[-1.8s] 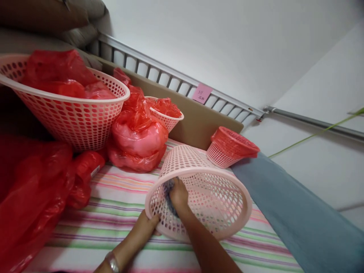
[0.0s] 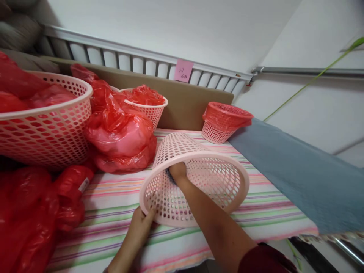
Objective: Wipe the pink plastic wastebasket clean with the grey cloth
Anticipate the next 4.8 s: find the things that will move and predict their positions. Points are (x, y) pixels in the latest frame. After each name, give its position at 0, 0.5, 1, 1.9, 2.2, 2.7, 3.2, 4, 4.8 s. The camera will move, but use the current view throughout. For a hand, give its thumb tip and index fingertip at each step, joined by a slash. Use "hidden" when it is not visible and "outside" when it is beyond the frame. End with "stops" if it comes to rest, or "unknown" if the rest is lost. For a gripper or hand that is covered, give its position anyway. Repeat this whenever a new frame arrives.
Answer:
pink plastic wastebasket: (192, 180) (187, 181) (191, 180) (186, 178) (186, 179) (186, 177) (185, 178) (189, 176) (201, 187)
grey cloth: (163, 210) (163, 217) (167, 177) (165, 207) (164, 181) (164, 195) (165, 214) (166, 176) (172, 207)
left hand: (160, 203)/(158, 198) (160, 208)/(158, 202) (160, 203)/(161, 199) (157, 200)/(155, 189) (152, 198)/(150, 188) (155, 200)/(153, 188) (159, 202)/(157, 191) (157, 201)/(157, 191) (165, 210)/(165, 199)

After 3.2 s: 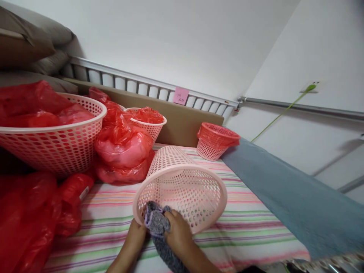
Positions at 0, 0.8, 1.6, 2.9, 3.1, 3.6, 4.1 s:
pink plastic wastebasket: (179, 190) (182, 189) (192, 200) (180, 195) (183, 195) (179, 190) (184, 196)
grey cloth: (158, 227) (161, 189) (165, 221) (157, 220) (157, 197) (161, 185) (161, 221)
left hand: (153, 212)/(152, 203) (152, 212)/(152, 203) (159, 221)/(159, 212) (151, 211)/(150, 204) (153, 212)/(148, 204) (147, 207)/(146, 203) (157, 219)/(154, 210)
right hand: (168, 230)/(162, 214) (162, 173)/(162, 170) (172, 220)/(169, 204) (163, 219)/(160, 202) (164, 189)/(161, 184) (164, 175)/(162, 171) (170, 220)/(166, 205)

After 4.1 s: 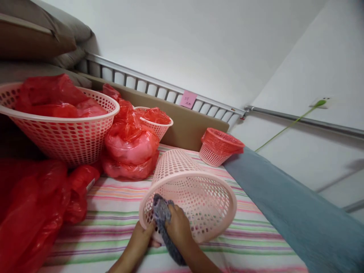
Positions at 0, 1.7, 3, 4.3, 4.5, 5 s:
grey cloth: (162, 220) (163, 201) (161, 198) (159, 203) (165, 197) (161, 193)
left hand: (160, 217)/(156, 209) (158, 217)/(154, 208) (155, 216)/(151, 205) (157, 217)/(152, 207) (160, 218)/(155, 209) (154, 212)/(149, 200)
right hand: (171, 220)/(168, 205) (168, 185)/(166, 181) (166, 183)/(163, 178) (167, 198)/(164, 190) (168, 177)/(167, 173) (165, 189)/(165, 180)

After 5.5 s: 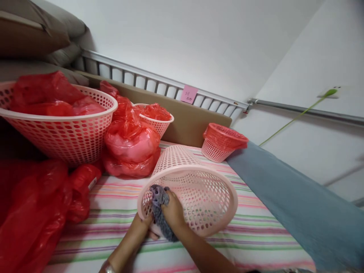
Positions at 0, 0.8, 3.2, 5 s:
pink plastic wastebasket: (187, 192) (185, 191) (182, 191) (179, 197)
grey cloth: (159, 206) (164, 188) (165, 187) (175, 182)
left hand: (159, 209)/(155, 198) (158, 211)/(151, 198) (160, 215)/(151, 204) (178, 179)/(175, 174)
right hand: (166, 204)/(163, 192) (169, 182)/(167, 176) (168, 181)/(168, 169) (204, 212)/(197, 206)

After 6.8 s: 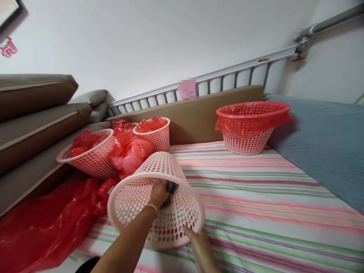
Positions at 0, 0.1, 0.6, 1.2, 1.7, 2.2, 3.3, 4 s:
pink plastic wastebasket: (158, 201) (158, 201) (157, 208) (141, 215) (143, 220) (142, 220) (137, 227) (138, 224)
grey cloth: (170, 190) (173, 195) (172, 213) (156, 201) (172, 240) (156, 199) (158, 218) (156, 201)
left hand: (170, 188)/(168, 181) (170, 199)/(170, 187) (163, 219)/(170, 209) (158, 192)/(156, 187) (163, 265)/(172, 239) (158, 192)/(157, 185) (146, 228)/(155, 217) (157, 203)/(156, 196)
right hand: (183, 224)/(183, 218) (185, 224)/(184, 218) (193, 224)/(190, 219) (178, 227)/(177, 217) (182, 233)/(177, 224) (182, 233)/(176, 223) (175, 243)/(170, 235) (176, 240)/(170, 230)

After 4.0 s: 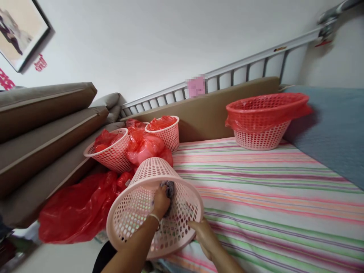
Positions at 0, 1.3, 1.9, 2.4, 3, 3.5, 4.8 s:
pink plastic wastebasket: (155, 209) (150, 215) (185, 191) (171, 193) (174, 192) (171, 192) (169, 193)
grey cloth: (169, 192) (166, 193) (194, 196) (182, 180) (201, 222) hidden (179, 179)
left hand: (170, 194)/(169, 188) (167, 194)/(165, 190) (191, 196)/(194, 197) (181, 180)/(180, 174) (186, 223)/(198, 217) unknown
right hand: (189, 224)/(183, 216) (183, 221)/(181, 219) (215, 203)/(215, 197) (202, 205)/(202, 201) (204, 208)/(202, 201) (204, 206)/(203, 199) (201, 210)/(199, 202)

